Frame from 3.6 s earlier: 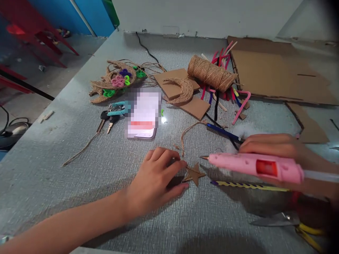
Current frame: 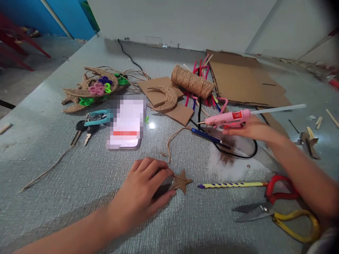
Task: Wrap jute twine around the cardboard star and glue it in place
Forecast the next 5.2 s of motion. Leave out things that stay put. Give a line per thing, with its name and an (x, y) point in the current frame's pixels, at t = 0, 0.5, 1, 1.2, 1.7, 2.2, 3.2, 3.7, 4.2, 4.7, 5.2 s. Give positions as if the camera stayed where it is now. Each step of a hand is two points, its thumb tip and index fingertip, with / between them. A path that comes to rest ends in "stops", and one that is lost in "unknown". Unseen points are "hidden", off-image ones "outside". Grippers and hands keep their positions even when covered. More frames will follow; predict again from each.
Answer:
left hand: (172, 188)/(174, 175) (173, 189)/(172, 176) (173, 190)/(170, 179) (173, 190)/(171, 179) (173, 190)/(175, 182) (172, 189)/(175, 182) (173, 190)/(176, 182) stops

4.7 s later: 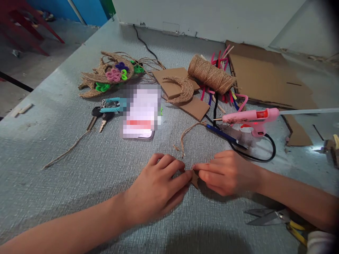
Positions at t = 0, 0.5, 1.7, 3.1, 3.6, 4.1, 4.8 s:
small cardboard star: (194, 178) (195, 178) (195, 179) (194, 179) (196, 177) (195, 177) (192, 171)
left hand: (188, 184)/(192, 177) (187, 185)/(192, 178) (188, 185)/(193, 176) (186, 185)/(189, 178) (187, 185)/(189, 177) (187, 187)/(189, 175) (154, 175)/(179, 145)
right hand: (202, 176)/(202, 177) (208, 172)/(203, 173) (206, 173)/(202, 173) (204, 178)/(201, 180) (210, 172)/(208, 175) (206, 173)/(204, 174) (204, 167)/(201, 168)

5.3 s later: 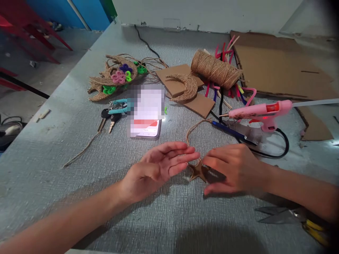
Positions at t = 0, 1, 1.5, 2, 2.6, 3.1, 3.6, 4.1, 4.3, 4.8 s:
pink hot glue gun: (265, 112) (265, 114) (294, 127) (272, 154) (247, 185) (248, 187) (251, 189) (254, 191) (254, 191) (266, 186)
small cardboard star: (198, 171) (199, 182) (200, 178) (200, 181) stops
left hand: (162, 180)/(187, 151) (195, 231)/(188, 241) (201, 207)/(200, 186) (201, 208)/(200, 184) (202, 212)/(200, 185) stops
right hand: (205, 189)/(203, 164) (254, 125)/(251, 116) (258, 135)/(253, 129) unknown

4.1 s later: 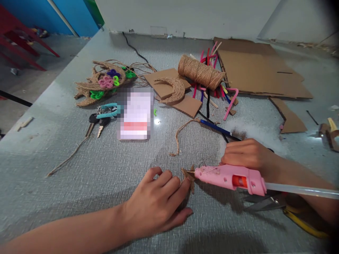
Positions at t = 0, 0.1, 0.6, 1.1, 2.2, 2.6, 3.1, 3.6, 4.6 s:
pink hot glue gun: (234, 179) (234, 179) (244, 173) (266, 103) (250, 110) stops
small cardboard star: (190, 178) (190, 178) (191, 178) (191, 176) (189, 181) (189, 181) (188, 181) (192, 186) (188, 185)
short piece of jute twine: (179, 130) (179, 130) (179, 130) (179, 130) (179, 130) (176, 147) (216, 149) stops
left hand: (191, 205)/(189, 182) (191, 205)/(189, 183) (191, 206)/(190, 183) (191, 207)/(190, 182) (192, 230)/(187, 221) (175, 213)/(174, 202) (181, 207)/(176, 186) (184, 213)/(184, 190) (184, 214)/(184, 186)
right hand: (224, 170)/(238, 173) (225, 169)/(235, 173) (230, 163)/(236, 168) (242, 116)/(247, 116) unknown

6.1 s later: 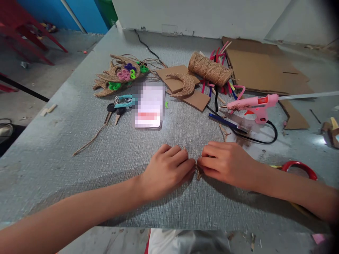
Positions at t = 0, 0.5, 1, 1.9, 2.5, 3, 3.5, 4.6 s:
small cardboard star: (198, 170) (201, 169) (200, 169) (200, 170) (200, 169) (201, 171) (201, 170) (192, 157)
short piece of jute twine: (224, 136) (226, 135) (227, 137) (227, 137) (228, 137) (228, 137) (227, 137) (220, 153)
left hand: (194, 167)/(192, 163) (195, 165)/(191, 166) (194, 164)/(190, 167) (193, 165)/(189, 168) (197, 172)/(188, 172) (196, 166)/(194, 169) (195, 168)/(194, 168) (182, 166)/(193, 161)
right hand: (199, 165)/(205, 166) (207, 162)/(206, 164) (210, 164)/(205, 166) (208, 167)/(206, 166) (208, 168)/(203, 166) (210, 167)/(205, 165) (210, 167)/(204, 166) (272, 130)/(289, 127)

